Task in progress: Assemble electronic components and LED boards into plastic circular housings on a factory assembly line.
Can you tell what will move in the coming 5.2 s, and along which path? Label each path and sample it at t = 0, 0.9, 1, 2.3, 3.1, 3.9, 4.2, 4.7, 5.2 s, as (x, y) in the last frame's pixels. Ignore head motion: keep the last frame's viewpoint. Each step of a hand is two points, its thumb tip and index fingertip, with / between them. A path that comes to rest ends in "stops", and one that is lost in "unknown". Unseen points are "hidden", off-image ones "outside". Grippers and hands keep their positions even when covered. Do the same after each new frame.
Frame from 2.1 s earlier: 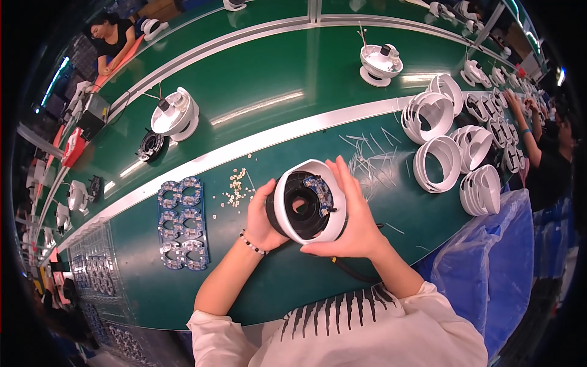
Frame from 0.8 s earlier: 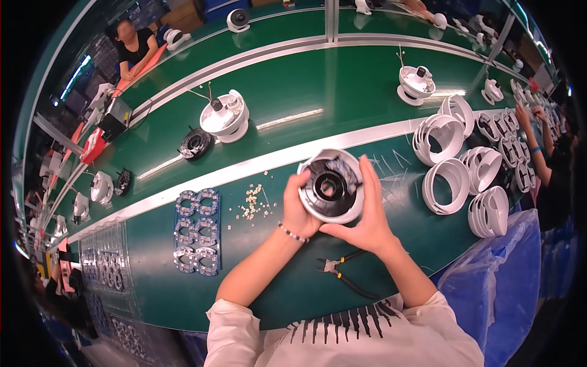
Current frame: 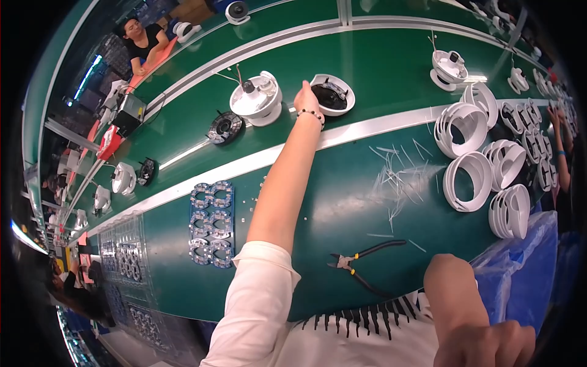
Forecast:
yellow and black cutting pliers: (354, 263) (364, 259) (366, 258) (385, 155) (368, 260) (386, 255) stops
white plastic housing ring: (331, 95) (448, 85) stops
black disc with LED board: (330, 95) (448, 84) stops
white camera base with wires: (256, 100) (299, 85) (296, 91) (362, 165) (371, 65) (403, 71) stops
black disc with LED board: (225, 128) (225, 128) (225, 128) (225, 128) (225, 128) (330, 89) (307, 126) (296, 164) (287, 169)
white plastic housing ring: (468, 181) (468, 181) (468, 181) (468, 181) (468, 181) (474, 178) (367, 231) (358, 236) (361, 205)
left hand: (305, 79)/(311, 85) (300, 115)/(306, 104) (297, 121)/(302, 108) (310, 174)/(308, 141) (347, 76)/(356, 81) (305, 94)/(299, 84) (283, 134)/(280, 124) (286, 159)/(282, 142) unknown
right hand: (412, 353)/(428, 338) (393, 283)/(383, 245) (397, 279)/(386, 242) (392, 191)/(400, 148) (370, 288)/(375, 261) (458, 198)/(463, 196) (385, 270)/(384, 266) (354, 276)/(352, 267) (395, 217)/(392, 212)

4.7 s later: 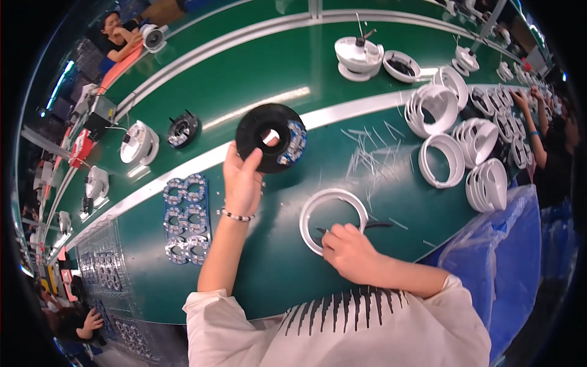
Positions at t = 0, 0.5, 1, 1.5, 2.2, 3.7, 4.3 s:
black disc with LED board: (271, 138) (265, 141) (260, 145) (294, 169) (291, 188) (361, 60) (361, 60)
white plastic housing ring: (334, 221) (333, 190) (332, 187) (315, 164) (296, 189) (361, 61) (361, 61)
black disc with LED board: (182, 129) (182, 129) (182, 129) (182, 129) (182, 129) (182, 129) (298, 74)
white plastic housing ring: (442, 161) (442, 161) (442, 161) (442, 161) (442, 161) (438, 163) (415, 168)
right hand: (335, 262)/(332, 253) (368, 199)/(365, 194) (332, 217)/(342, 153) (304, 206)/(343, 130) (304, 229)/(311, 145) (432, 181)/(436, 179) (409, 215)/(427, 202)

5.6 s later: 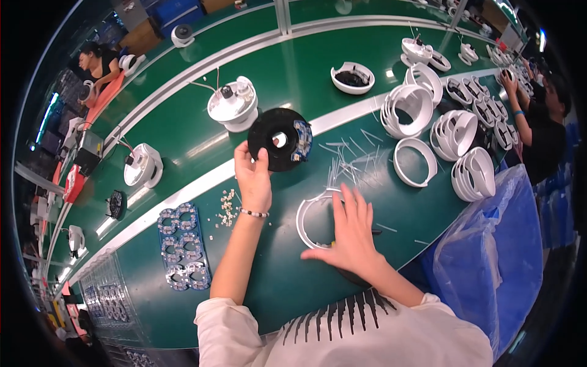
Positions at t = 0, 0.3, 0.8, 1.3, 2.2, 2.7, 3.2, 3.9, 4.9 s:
yellow and black cutting pliers: (353, 277) (353, 277) (353, 277) (353, 277) (353, 277) (353, 277) (353, 277) (353, 277) (360, 19)
black disc with LED board: (280, 139) (283, 139) (327, 156) (310, 182) (294, 171) (289, 177) (283, 144) (341, 51) (341, 51)
white plastic housing ring: (324, 221) (321, 220) (344, 161) (311, 183) (295, 172) (289, 177) (284, 144) (341, 51) (341, 51)
left hand: (263, 148)/(254, 139) (264, 147)/(256, 138) (311, 176)/(300, 148) (273, 157)/(306, 152) (239, 158)/(291, 141) (259, 161)/(291, 147) (252, 134)/(274, 128) (266, 96)/(242, 75) (332, 65)/(322, 64)
right hand: (307, 256)/(339, 196) (314, 250)/(339, 191) (334, 197)/(384, 136) (312, 228)/(335, 137) (288, 214)/(328, 127) (293, 213)/(308, 134) (316, 223)/(324, 166) (377, 321)/(371, 286) (380, 22)/(372, 14)

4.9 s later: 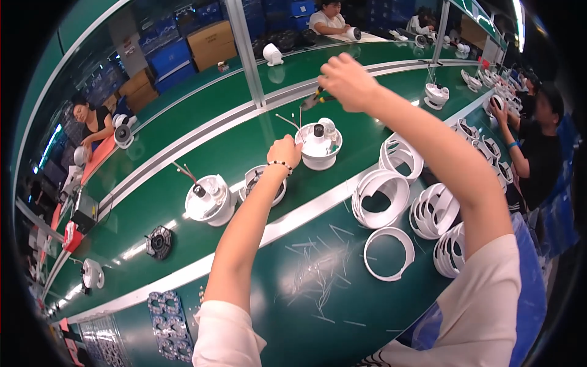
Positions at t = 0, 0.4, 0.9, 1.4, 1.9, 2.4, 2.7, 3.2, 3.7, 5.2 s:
yellow and black cutting pliers: (318, 95) (314, 125) (328, 122) (261, 126) (253, 150) (264, 146) (277, 134) (262, 109) (277, 318) outside
black disc with LED board: (159, 242) (159, 242) (159, 242) (159, 242) (159, 242) (159, 242) (159, 242) (225, 204) (238, 222) (249, 313)
white plastic housing ring: (389, 253) (389, 253) (389, 253) (389, 253) (389, 253) (389, 253) (389, 253) (389, 253) hidden (306, 344)
left hand: (300, 146)/(291, 145) (296, 131)/(293, 131) (301, 127)/(299, 128) (224, 188)/(221, 174) (236, 160)/(235, 159) (247, 152)/(247, 151) (246, 143)/(248, 143) (216, 201)/(206, 186) (220, 239)/(220, 228) (227, 337)/(220, 318)
right hand: (343, 93)/(333, 85) (325, 118)/(322, 112) (342, 123)/(337, 116) (285, 122)/(265, 111) (274, 141)/(255, 137) (285, 137)/(271, 131) (296, 128)/(291, 122) (297, 108)/(274, 86) (303, 336)/(282, 301) (338, 358)/(337, 342)

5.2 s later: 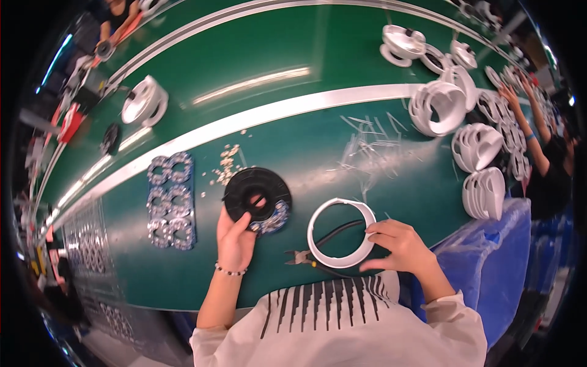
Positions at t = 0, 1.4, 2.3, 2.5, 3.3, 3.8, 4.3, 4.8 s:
yellow and black cutting pliers: (314, 258) (314, 258) (314, 258) (314, 258) (314, 258) (324, 251) outside (258, 31)
black disc with LED board: (258, 200) (262, 218) (281, 212) (287, 212) (323, 108) (309, 62) (311, 49) (311, 49)
white plastic housing ring: (341, 233) (310, 202) (300, 205) (298, 201) (327, 109) (313, 64) (368, 58) (368, 58)
left hand: (247, 213)/(241, 188) (241, 181)/(270, 165) (254, 174)/(296, 164) (250, 173)/(300, 167) (290, 93)/(310, 91) (289, 64)/(279, 67) (221, 61)/(216, 60) (236, 40)/(232, 40)
right hand: (367, 261)/(373, 238) (315, 257)/(333, 156) (297, 247)/(331, 159) (299, 243)/(322, 156) (326, 212)/(366, 146) (357, 254)/(331, 230) outside (286, 22)/(275, 16)

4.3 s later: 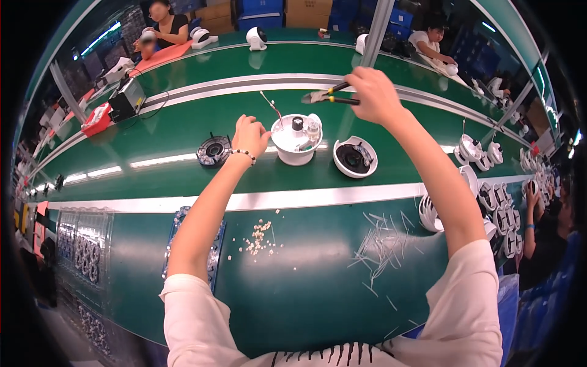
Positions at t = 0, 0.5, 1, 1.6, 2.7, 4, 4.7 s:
yellow and black cutting pliers: (331, 95) (308, 114) (385, 77) (325, 321) stops
black disc with LED board: (214, 151) (214, 151) (214, 151) (247, 149) (274, 281) (327, 269) (326, 267)
white plastic housing ring: hidden hidden hidden (447, 206) (357, 305) (329, 263) (323, 264)
left hand: (268, 132)/(263, 129) (286, 115)/(281, 115) (335, 141)/(334, 138) (246, 136)/(240, 124) (262, 289)/(255, 269) (299, 236)/(332, 238) (299, 243)/(332, 239)
right hand: (359, 99)/(352, 85) (332, 111)/(324, 102) (392, 96)/(395, 83) (330, 335)/(337, 310) (385, 285)/(386, 277) (316, 301)/(363, 234) (314, 299)/(346, 234)

